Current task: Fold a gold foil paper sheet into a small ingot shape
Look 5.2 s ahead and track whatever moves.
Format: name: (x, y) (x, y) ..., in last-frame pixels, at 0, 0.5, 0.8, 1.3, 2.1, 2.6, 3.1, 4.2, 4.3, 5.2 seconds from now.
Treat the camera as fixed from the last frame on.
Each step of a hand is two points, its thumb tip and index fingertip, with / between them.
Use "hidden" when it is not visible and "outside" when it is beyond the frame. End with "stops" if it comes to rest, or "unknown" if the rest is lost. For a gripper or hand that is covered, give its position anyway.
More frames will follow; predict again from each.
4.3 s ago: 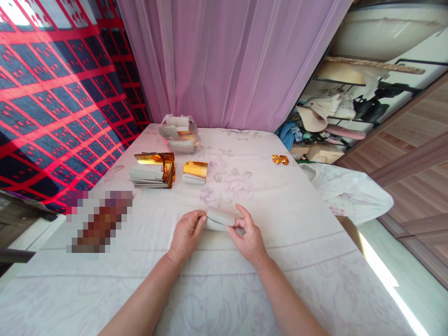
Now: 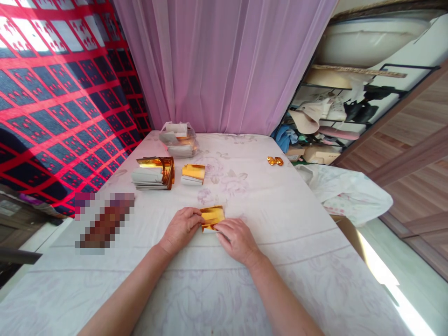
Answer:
gold foil paper sheet with gray back: (212, 218) (209, 218) (209, 219) (213, 222) (213, 223) (211, 222) (208, 229) (209, 227) (209, 227) (207, 220)
left hand: (199, 221)/(204, 222) (198, 218)/(204, 217) (197, 215)/(204, 213) (198, 215)/(206, 211) (199, 217)/(205, 214) (199, 215)/(204, 215) (206, 212)/(211, 215) (206, 248)/(210, 234) (205, 248)/(210, 234) (197, 229)/(202, 224)
right hand: (218, 233)/(213, 231) (219, 230)/(215, 231) (219, 230)/(221, 237) (220, 229)/(223, 237) (221, 230)/(219, 234) (222, 230)/(224, 209) (226, 230)/(214, 221) (223, 237)/(217, 240) (223, 238)/(216, 240) (216, 225)/(215, 226)

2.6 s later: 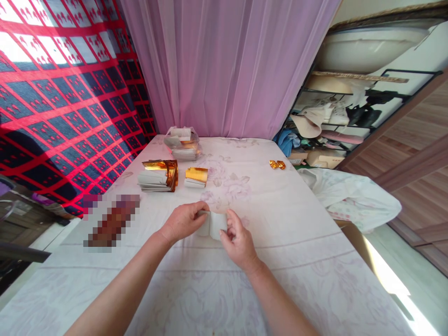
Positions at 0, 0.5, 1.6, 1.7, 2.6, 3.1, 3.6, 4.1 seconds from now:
left hand: (202, 217)/(207, 217) (208, 214)/(213, 217) (208, 250)/(212, 236) (207, 249)/(212, 236) (200, 231)/(204, 226) (200, 232)/(207, 224) (217, 252)/(216, 231) (217, 254)/(217, 231)
right hand: (224, 232)/(226, 211) (228, 232)/(216, 223) (225, 239)/(219, 242) (225, 240)/(218, 242) (218, 227)/(217, 228) stops

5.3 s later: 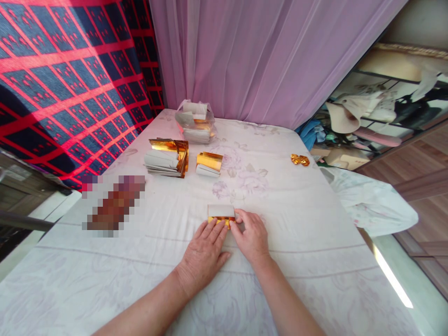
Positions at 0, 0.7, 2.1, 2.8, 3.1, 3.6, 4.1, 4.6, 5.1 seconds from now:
left hand: (230, 252)/(229, 227) (230, 252)/(229, 227) (229, 252)/(227, 229) (229, 252)/(227, 229) (229, 250)/(227, 228) (228, 250)/(229, 228) (226, 250)/(228, 229) (219, 247)/(222, 229) (208, 247)/(211, 231)
right hand: (235, 220)/(233, 213) (235, 221)/(231, 220) (233, 225)/(230, 220) (243, 226)/(231, 219) (241, 222)/(233, 215) (235, 224)/(227, 218) stops

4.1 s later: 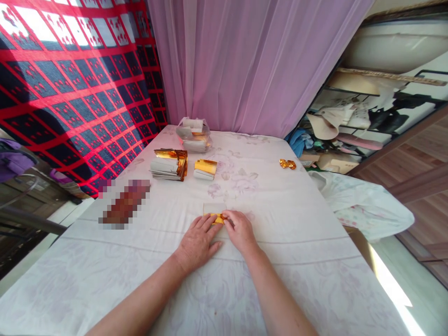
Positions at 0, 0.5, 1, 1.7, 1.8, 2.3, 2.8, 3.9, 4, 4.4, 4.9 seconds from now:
left hand: (219, 242)/(222, 224) (213, 240)/(216, 225) (204, 239)/(207, 226) (200, 237)/(203, 226) (200, 237)/(202, 226) (202, 235)/(206, 223) (213, 227)/(215, 216) (219, 233)/(221, 221) stops
right hand: (227, 220)/(221, 215) (227, 221)/(221, 215) (228, 220)/(221, 217) (216, 222)/(220, 223) (216, 222)/(220, 222) (224, 223)/(219, 223) (227, 221)/(225, 222) (226, 220)/(227, 221) (226, 220)/(227, 221) (231, 221)/(227, 220) (236, 221)/(228, 221)

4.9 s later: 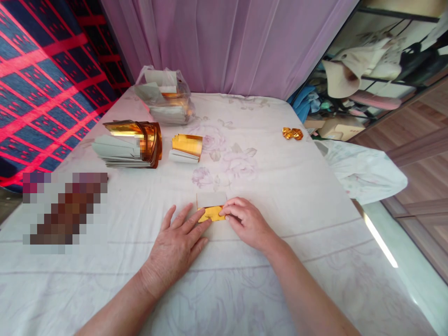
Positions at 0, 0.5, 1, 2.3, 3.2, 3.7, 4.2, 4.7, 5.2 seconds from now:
left hand: (207, 238)/(211, 222) (206, 233)/(211, 220) stops
right hand: (230, 215)/(219, 217) (222, 214)/(219, 215) (229, 215)/(219, 214) (226, 221)/(213, 210) (222, 215)/(211, 210) stops

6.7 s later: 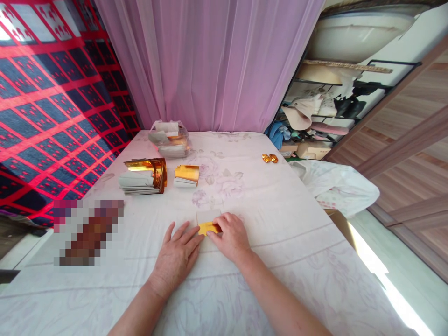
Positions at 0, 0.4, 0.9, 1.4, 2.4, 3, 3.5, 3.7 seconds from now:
right hand: (210, 231)/(214, 227) (220, 229)/(214, 226) (222, 228)/(213, 225) (220, 228)/(213, 225) (217, 233)/(213, 230) (215, 231)/(211, 232) (219, 232)/(205, 228) (213, 233)/(203, 232)

